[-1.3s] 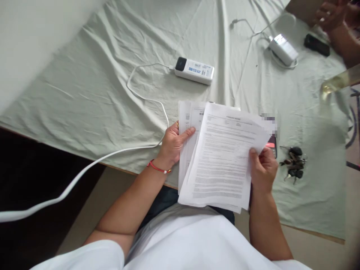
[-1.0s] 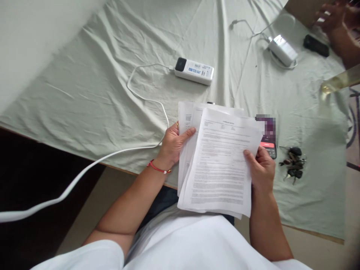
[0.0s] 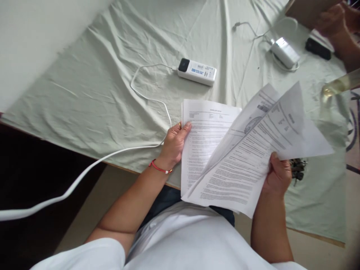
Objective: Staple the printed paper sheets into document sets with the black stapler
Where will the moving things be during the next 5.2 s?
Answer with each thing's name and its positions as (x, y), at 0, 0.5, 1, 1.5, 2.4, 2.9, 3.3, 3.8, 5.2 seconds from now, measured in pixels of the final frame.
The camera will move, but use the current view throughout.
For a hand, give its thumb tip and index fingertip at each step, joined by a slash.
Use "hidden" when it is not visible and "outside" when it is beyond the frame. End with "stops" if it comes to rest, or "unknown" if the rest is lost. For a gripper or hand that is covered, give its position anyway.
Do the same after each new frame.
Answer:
stack of printed paper sheets: (233, 154) (228, 156) (225, 159) (220, 158) (222, 158) (221, 153) (221, 155) (217, 150) (249, 156)
left hand: (195, 122)/(195, 125) (195, 123)/(201, 126) (195, 125)/(202, 127) (197, 125)/(203, 126) (198, 127)/(204, 127) (192, 123)/(197, 131) (200, 128)/(202, 126) (198, 127)/(199, 124) (215, 180)/(210, 160)
right hand: (272, 153)/(274, 149) (256, 152)/(259, 146) (255, 152)/(257, 146) (256, 151)/(257, 151) (262, 151)/(260, 150) (254, 151)/(250, 154) (252, 153)/(249, 155) (247, 153)/(253, 139) unknown

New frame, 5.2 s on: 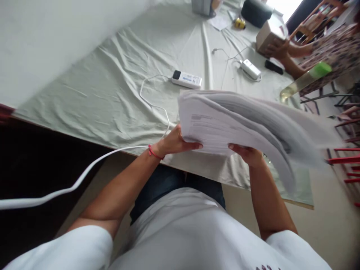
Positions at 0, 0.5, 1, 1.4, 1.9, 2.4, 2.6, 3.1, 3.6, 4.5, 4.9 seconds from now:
stack of printed paper sheets: (225, 127) (220, 121) (211, 147) (210, 148) (210, 154) (209, 156) (209, 159) (208, 162) (213, 159) (211, 158) (211, 154)
left hand: (203, 147)/(199, 137) (206, 147)/(205, 143) (193, 123)/(199, 128) (198, 127)/(202, 127) (204, 135)/(206, 136) (203, 134)/(205, 138) (196, 125)/(199, 133) (192, 128)/(190, 133) (192, 124)/(191, 129) (193, 122)/(193, 126) (192, 122)/(193, 127)

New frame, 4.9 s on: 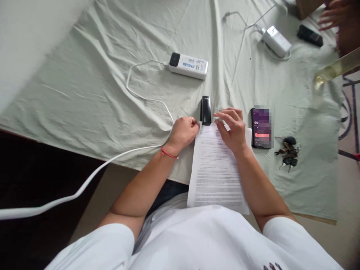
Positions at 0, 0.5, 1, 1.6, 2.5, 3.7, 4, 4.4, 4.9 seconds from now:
stack of printed paper sheets: (219, 167) (219, 167) (219, 169) (218, 173) (207, 139) (209, 127) stops
left hand: (196, 125)/(198, 130) (197, 124)/(196, 131) (196, 127)/(195, 132) (197, 131)/(193, 130) (194, 112)/(191, 111) (195, 117)/(193, 113) (191, 111)/(189, 111) stops
right hand: (217, 120)/(212, 116) (215, 125)/(201, 126) (222, 121)/(208, 120) (224, 131)/(220, 129) (235, 116)/(226, 109) (239, 112)/(226, 114) stops

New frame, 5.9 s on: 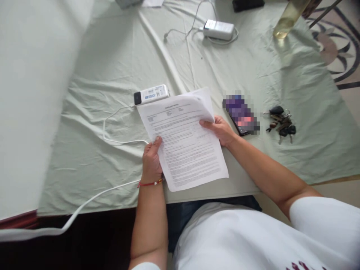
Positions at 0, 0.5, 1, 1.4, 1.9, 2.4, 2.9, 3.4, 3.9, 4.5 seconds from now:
left hand: (162, 136)/(164, 133) (162, 136)/(164, 135) (162, 136)/(164, 135) (161, 136)/(163, 134) (170, 140)/(169, 134) stops
right hand: (200, 121)/(197, 121) (202, 114)/(197, 121) (202, 114)/(197, 121) (202, 114)/(197, 121) (202, 115)/(196, 121) (202, 115)/(196, 121) (201, 115)/(196, 121) (201, 115)/(196, 121) (200, 119)/(196, 120) (199, 120)/(196, 121)

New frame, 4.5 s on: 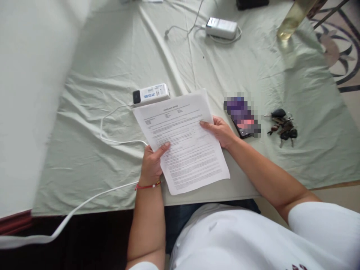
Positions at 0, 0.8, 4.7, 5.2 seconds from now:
stack of printed paper sheets: (184, 142) (185, 142) (192, 147) (191, 147)
left hand: (172, 141)/(168, 135) (171, 142)/(168, 134) (178, 149)/(177, 140) (179, 149)/(177, 140)

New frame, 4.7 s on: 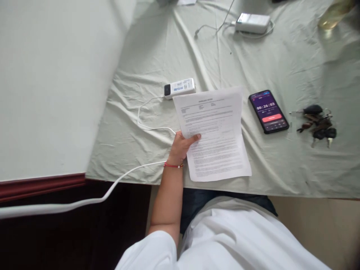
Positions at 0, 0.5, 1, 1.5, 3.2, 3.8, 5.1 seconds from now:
left hand: (202, 135)/(200, 129) (202, 136)/(200, 129) (201, 135)/(199, 127) (202, 134)/(197, 125) (197, 126)/(197, 132) (203, 134)/(198, 129) unknown

